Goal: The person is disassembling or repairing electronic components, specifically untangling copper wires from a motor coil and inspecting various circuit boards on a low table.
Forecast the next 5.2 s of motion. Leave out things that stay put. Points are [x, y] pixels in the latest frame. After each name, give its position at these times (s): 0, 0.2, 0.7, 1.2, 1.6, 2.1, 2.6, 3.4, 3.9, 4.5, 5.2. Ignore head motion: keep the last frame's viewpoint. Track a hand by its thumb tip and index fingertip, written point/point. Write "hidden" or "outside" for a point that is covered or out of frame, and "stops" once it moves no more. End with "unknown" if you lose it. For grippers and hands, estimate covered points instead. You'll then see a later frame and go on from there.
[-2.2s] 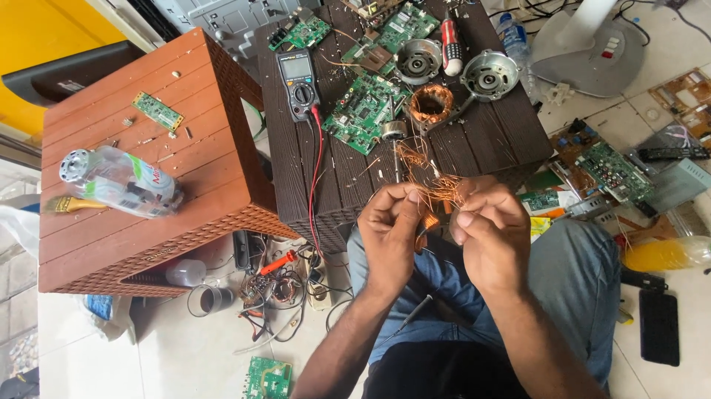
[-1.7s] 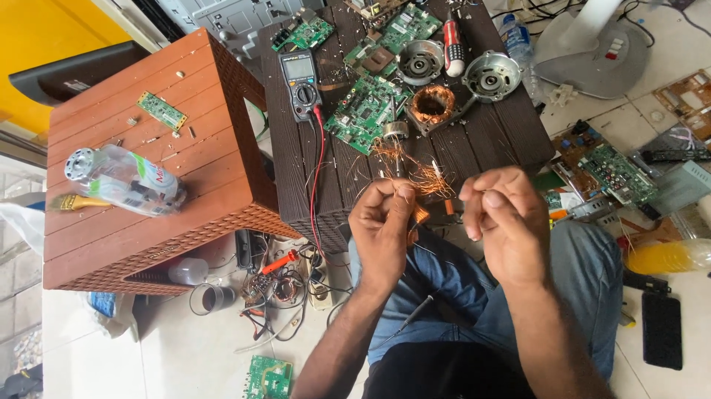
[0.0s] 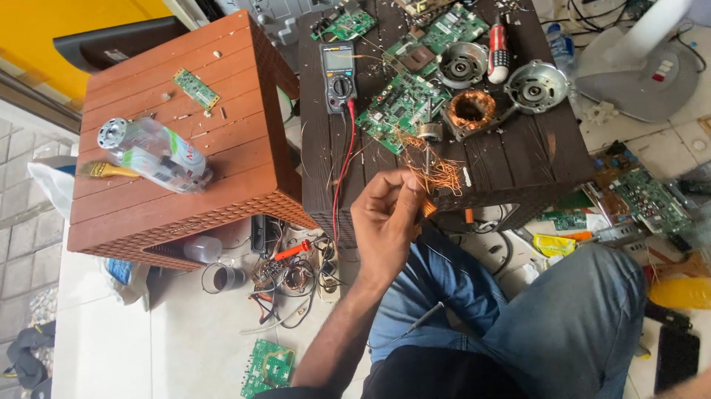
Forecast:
copper wire coil bundle: [429, 194] [450, 202] [460, 201] [464, 205] [465, 196] [461, 196] [464, 211] [445, 189] [448, 160] [452, 153] [456, 150]
left hand: [416, 185]/[419, 182] [439, 194]/[442, 190] [450, 200]/[446, 195] [464, 206]/[458, 202] [466, 210]/[465, 202] [460, 210]/[461, 208] [462, 217]/[461, 223] [440, 182]/[444, 179] [432, 149]/[443, 146] [440, 142]/[447, 139] [437, 141]/[449, 141]

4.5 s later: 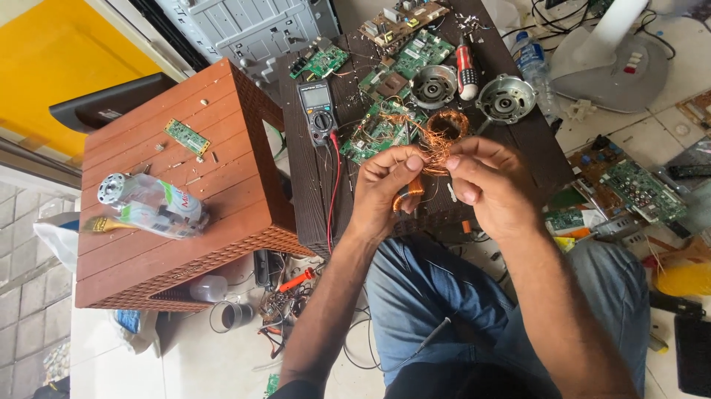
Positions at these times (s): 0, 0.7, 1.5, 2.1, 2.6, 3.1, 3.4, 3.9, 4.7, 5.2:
copper wire coil bundle: [429, 170] [427, 169] [401, 157] [367, 159] [413, 175] [432, 170] [439, 167] [438, 168] [427, 173] [433, 193]
left hand: [415, 161]/[422, 157] [410, 162]/[422, 161] [391, 147]/[396, 141] [354, 152]/[366, 150] [402, 164]/[408, 161] [427, 178]/[427, 159] [434, 180]/[431, 165] [431, 176]/[428, 168] [419, 176]/[422, 169] [423, 198]/[426, 188]
right hand: [450, 162]/[445, 156] [487, 166]/[482, 162] [509, 192]/[487, 188] unknown

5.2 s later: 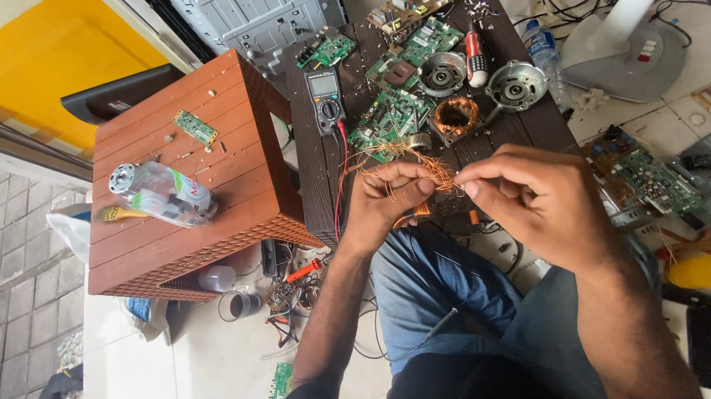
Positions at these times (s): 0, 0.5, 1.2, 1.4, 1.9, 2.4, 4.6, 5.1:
copper wire coil bundle: [438, 183] [440, 186] [426, 208] [421, 210] [391, 220] [411, 229] [166, 216] [163, 200]
left hand: [428, 188]/[431, 178] [432, 190]/[436, 182] [432, 187]/[439, 171] [427, 190]/[434, 170] [401, 198]/[407, 188] [422, 206]/[424, 194] [147, 198]/[148, 221] [139, 189]/[153, 208]
right hand: [472, 192]/[462, 185] [465, 195]/[458, 184] [502, 160]/[502, 156] [546, 132]/[545, 127] [680, 95]/[674, 88] [469, 196]/[458, 185] unknown

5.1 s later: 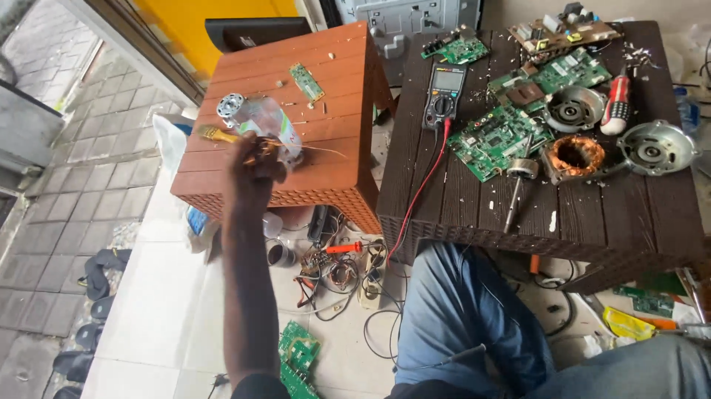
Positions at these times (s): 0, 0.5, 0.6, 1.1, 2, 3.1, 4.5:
copper wire coil bundle: [263, 151] [406, 192] [431, 201] [519, 275] [468, 239] [441, 182] [444, 182]
left hand: [248, 134]/[252, 155] [412, 159]/[397, 183] [438, 174]/[423, 196] [525, 256]/[498, 266] [447, 205]/[449, 226] [441, 158]/[432, 179] [464, 224]/[485, 241]

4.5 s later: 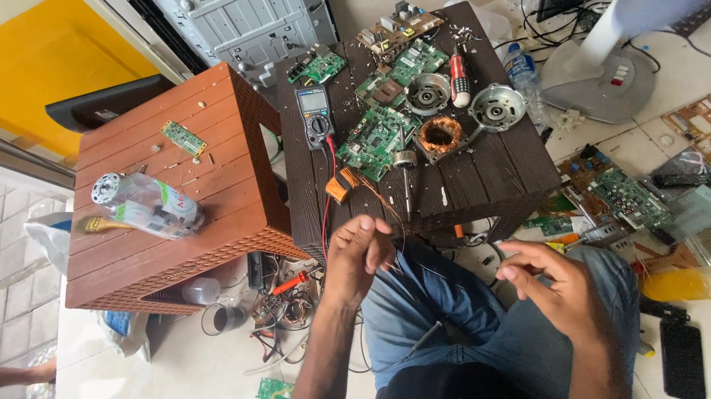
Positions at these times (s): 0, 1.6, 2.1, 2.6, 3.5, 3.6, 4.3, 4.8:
thin copper wire strand: hidden hidden hidden [618, 214] [452, 157] [452, 156] [463, 157] [462, 156]
left hand: [366, 219]/[388, 228] [338, 265]/[345, 255] [332, 279]/[336, 267] [409, 167]/[414, 161] [441, 150]/[441, 143] [443, 149]/[441, 142] [457, 153]/[456, 151] [440, 130]/[441, 129]

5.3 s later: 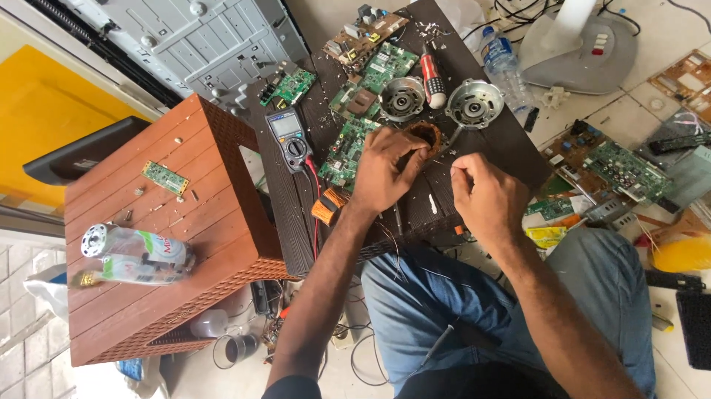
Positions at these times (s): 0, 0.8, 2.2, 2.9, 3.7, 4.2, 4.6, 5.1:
thin copper wire strand: [442, 164] hidden [435, 173] [435, 178] [434, 174] [435, 177] [427, 171] [428, 161]
left hand: [426, 151]/[427, 149] [507, 188]/[507, 164] [429, 173]/[431, 164] [408, 152]/[408, 150] [413, 158]/[412, 162] [416, 159]/[413, 164] [417, 158]/[412, 163] [420, 160]/[423, 154]
right hand: [455, 171]/[459, 171] [526, 174]/[524, 172] [441, 180]/[441, 180] [452, 184]/[449, 183] [452, 180]/[447, 183] [450, 182]/[449, 185] [443, 173]/[441, 174] [438, 169]/[436, 168]

